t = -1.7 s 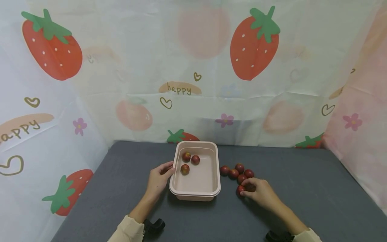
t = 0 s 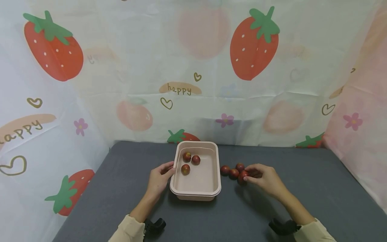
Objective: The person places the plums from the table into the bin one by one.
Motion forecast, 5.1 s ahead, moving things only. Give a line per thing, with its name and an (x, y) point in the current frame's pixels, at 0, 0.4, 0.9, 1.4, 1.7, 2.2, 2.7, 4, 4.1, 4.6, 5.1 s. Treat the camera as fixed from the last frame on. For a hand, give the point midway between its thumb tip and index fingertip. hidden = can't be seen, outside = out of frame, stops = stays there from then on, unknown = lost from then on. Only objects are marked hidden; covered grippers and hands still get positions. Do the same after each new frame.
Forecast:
red plum: (244, 175) (241, 166) (234, 158) (226, 151) (221, 148) (216, 145) (209, 147) (204, 151) (204, 152) (207, 158) (207, 158)
right hand: (239, 171) (236, 162) (229, 154) (222, 148) (217, 146) (211, 144) (205, 145) (199, 153) (199, 154) (199, 149) (212, 145)

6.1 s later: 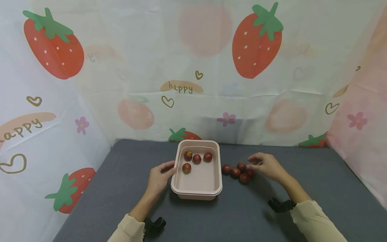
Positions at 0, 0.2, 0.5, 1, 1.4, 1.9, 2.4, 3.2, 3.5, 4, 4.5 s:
red plum: (250, 173) (250, 173) (250, 172) (250, 172) (250, 173) (251, 173) (252, 170) (253, 166) (252, 163) (247, 156) (236, 149)
right hand: (242, 160) (243, 164) (244, 167) (243, 168) (243, 168) (244, 168) (246, 165) (247, 161) (246, 158) (242, 152) (231, 146)

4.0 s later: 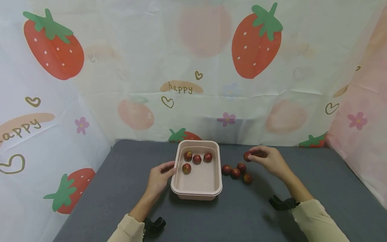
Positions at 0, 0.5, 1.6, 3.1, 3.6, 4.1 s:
red plum: (247, 157) (236, 149) (217, 147) (200, 155) (197, 159) (196, 162)
right hand: (242, 153) (231, 146) (213, 144) (197, 153) (194, 156) (192, 159)

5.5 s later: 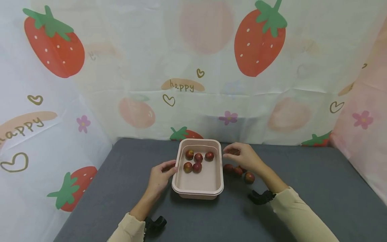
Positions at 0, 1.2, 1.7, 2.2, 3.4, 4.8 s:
red-yellow plum: (249, 177) (248, 178) (248, 179) (248, 179) (252, 169) (229, 148)
right hand: (219, 152) (241, 174) (241, 174) (241, 174) (246, 164) (224, 145)

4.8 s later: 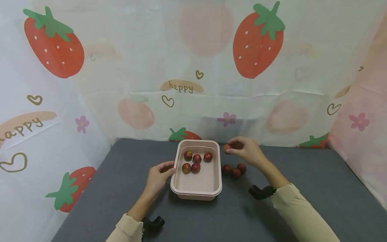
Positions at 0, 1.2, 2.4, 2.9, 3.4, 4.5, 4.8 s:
red-yellow plum: (227, 149) (212, 150) (204, 156) (204, 158) (211, 164) stops
right hand: (223, 146) (208, 147) (200, 154) (199, 157) (199, 151) (231, 157) (234, 161)

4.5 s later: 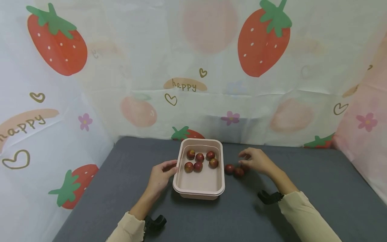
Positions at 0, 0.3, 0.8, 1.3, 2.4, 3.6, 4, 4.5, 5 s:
dark red plum: (244, 167) (244, 167) (244, 167) (245, 166) (245, 167) (246, 165) (245, 161) (238, 157) (229, 155)
right hand: (234, 156) (237, 161) (238, 163) (239, 162) (239, 163) (240, 161) (240, 156) (234, 153) (225, 152)

